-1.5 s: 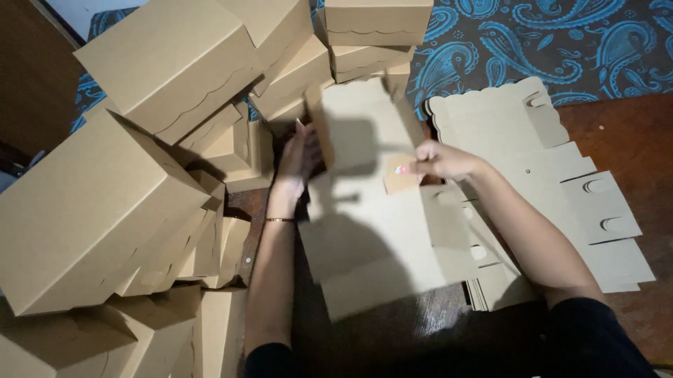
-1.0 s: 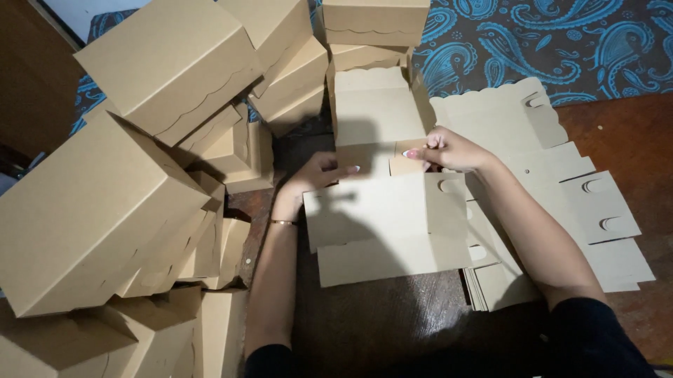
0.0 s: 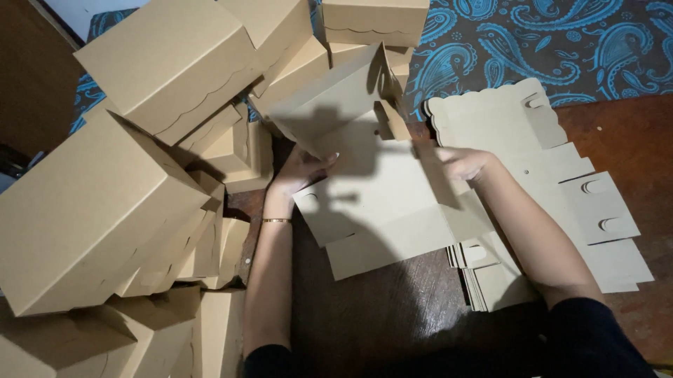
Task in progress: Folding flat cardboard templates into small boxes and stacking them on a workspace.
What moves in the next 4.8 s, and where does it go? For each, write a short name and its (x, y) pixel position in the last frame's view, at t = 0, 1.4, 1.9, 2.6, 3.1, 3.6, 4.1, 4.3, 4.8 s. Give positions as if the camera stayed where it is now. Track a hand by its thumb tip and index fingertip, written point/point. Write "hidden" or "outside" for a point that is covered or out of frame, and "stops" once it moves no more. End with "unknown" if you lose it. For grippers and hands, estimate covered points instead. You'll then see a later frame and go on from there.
brown cardboard box template with scalloped edge: (373, 168) (377, 122) (369, 122) (354, 107) (385, 86) (372, 90) (373, 90) (369, 100) (370, 170)
left hand: (329, 162)/(325, 142) (359, 156)/(357, 139) (350, 159)/(354, 147) (341, 142)/(343, 134) (339, 172)/(345, 146) (355, 173)/(357, 163) (347, 170)/(354, 149) (272, 165)/(333, 134) (326, 121)/(334, 107)
right hand: (432, 176)/(425, 173) (402, 153)/(412, 167) (418, 147)/(405, 156) (400, 190)/(396, 202) (405, 160)/(405, 171) (406, 165)/(407, 180) (412, 170)/(411, 179) (425, 179)/(395, 155) (418, 142)/(409, 100)

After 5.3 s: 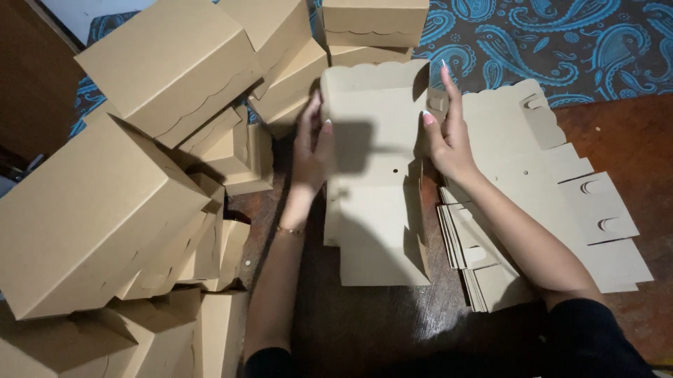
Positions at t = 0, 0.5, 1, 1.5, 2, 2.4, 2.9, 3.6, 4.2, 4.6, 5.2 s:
brown cardboard box template with scalloped edge: (376, 173) (387, 186) (378, 179) (382, 188) (382, 189) (384, 193) (383, 189) (381, 185) (391, 190) (388, 180) (382, 180)
left hand: (327, 123)/(320, 100) (418, 113)/(401, 75) (388, 107)/(384, 96) (391, 111)/(379, 94) (392, 113)/(386, 84) (393, 118)/(383, 85) (393, 113)/(381, 102) (384, 113)/(381, 90) (390, 129)/(402, 81) (390, 115)/(386, 89) (377, 109)/(378, 113)
right hand: (429, 114)/(443, 74) (422, 133)/(422, 95) (411, 116)/(419, 117) (411, 95)/(416, 109) (412, 98)/(418, 112) (395, 101)/(407, 108) (413, 91)/(424, 107) (402, 96)/(404, 104) (395, 102)/(409, 94) (410, 96)/(416, 93) (393, 109)/(392, 95)

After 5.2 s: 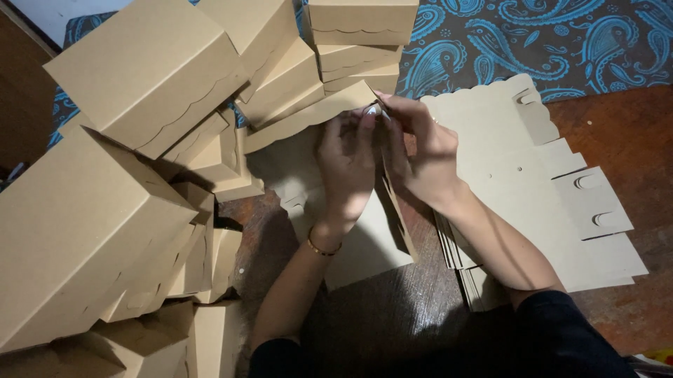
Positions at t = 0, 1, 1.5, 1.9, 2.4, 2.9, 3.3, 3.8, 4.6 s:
brown cardboard box template with scalloped edge: (376, 189) (398, 152) (407, 147) (404, 146) (403, 147) (402, 160) (388, 161) (390, 167) (391, 177)
left hand: (369, 115)/(370, 119) (381, 128)/(318, 79) (365, 144)/(344, 80) (356, 137)/(343, 84) (350, 136)/(322, 69) (382, 140)/(365, 80) (355, 119)/(347, 113) (371, 128)/(361, 135) (378, 135)/(369, 149)
right hand: (386, 116)/(384, 101) (467, 51)/(479, 76) (481, 53)/(486, 71) (462, 58)/(467, 78) (465, 51)/(481, 58) (411, 126)/(409, 135) (397, 124)/(402, 128) (400, 128)/(395, 139) (395, 135)/(399, 151)

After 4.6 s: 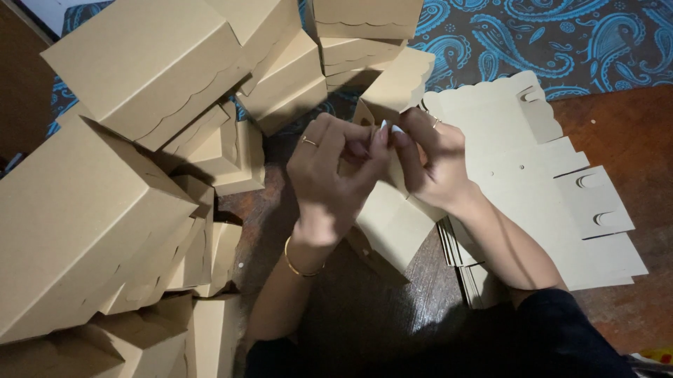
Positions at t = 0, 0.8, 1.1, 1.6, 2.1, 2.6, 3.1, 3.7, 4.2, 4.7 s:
brown cardboard box template with scalloped edge: (394, 173) (395, 172) (395, 178) (400, 178) (398, 178) (404, 157) (402, 162) (397, 173) (395, 173) (361, 151)
left hand: (383, 131)/(372, 144) (384, 133)/(374, 149) (390, 131)/(380, 144) (399, 137)/(388, 150) (418, 145)/(373, 119) (399, 135)/(381, 89) (397, 132)/(361, 76) (391, 125)/(359, 72) (377, 115)/(349, 75) (290, 98)/(267, 62)
right hand: (399, 131)/(402, 147) (404, 133)/(400, 152) (410, 128)/(380, 118) (409, 128)/(412, 104) (413, 134)/(406, 125) (400, 138)/(395, 131) (394, 132)/(393, 122) (395, 130)/(395, 124) (393, 122)/(390, 103) (414, 138)/(414, 138)

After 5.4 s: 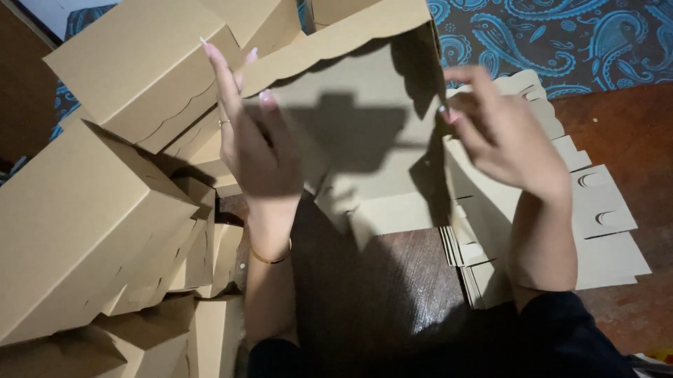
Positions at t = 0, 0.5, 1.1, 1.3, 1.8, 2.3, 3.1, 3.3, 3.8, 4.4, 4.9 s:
brown cardboard box template with scalloped edge: (357, 131) (399, 126) (379, 131) (373, 131) (383, 143) (389, 154) (374, 125) (377, 124) (377, 119) (366, 119) (363, 117)
left hand: (262, 98)/(213, 60) (353, 127)/(328, 142) (382, 129)/(339, 92) (375, 126)/(321, 90) (378, 130)/(310, 83) (384, 132)/(334, 65) (390, 138)/(349, 85) (400, 143)/(367, 87) (383, 130)/(352, 77) (405, 147)/(363, 101) (409, 149)/(371, 104)
right hand: (462, 119)/(442, 83) (485, 82)/(495, 82) (397, 158)/(388, 118) (371, 160)/(379, 116) (399, 187)/(407, 103) (418, 219)/(404, 127) (457, 137)/(459, 124) (458, 121)/(473, 146) (443, 135)/(463, 149) (421, 109)/(430, 127) (418, 106)/(426, 128)

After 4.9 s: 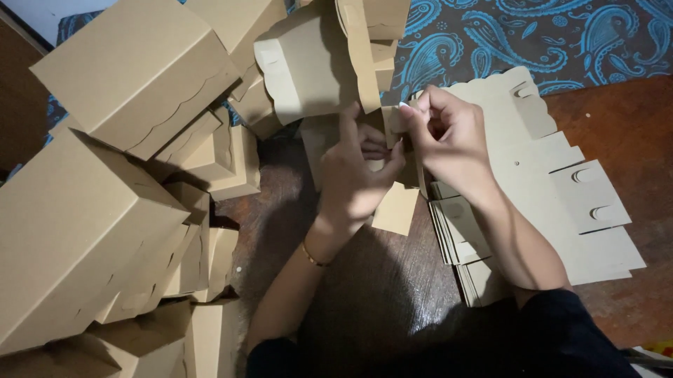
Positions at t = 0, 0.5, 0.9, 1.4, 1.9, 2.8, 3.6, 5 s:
brown cardboard box template with scalloped edge: (352, 118) (346, 113) (343, 113) (338, 111) (335, 111) (342, 126) (401, 111) (415, 136)
left hand: (400, 149)/(360, 104) (399, 147)/(368, 104) (394, 148)/(366, 105) (392, 148)/(364, 105) (392, 140)/(363, 99) (405, 153)/(418, 109) (313, 131)/(314, 102) (342, 119)/(336, 126)
right hand: (407, 105)/(415, 128) (396, 125)/(415, 130) (398, 122)/(413, 129) (395, 120)/(411, 129) (401, 116)/(404, 126) (416, 118)/(420, 95) (475, 81)/(473, 70) (417, 112)/(428, 90)

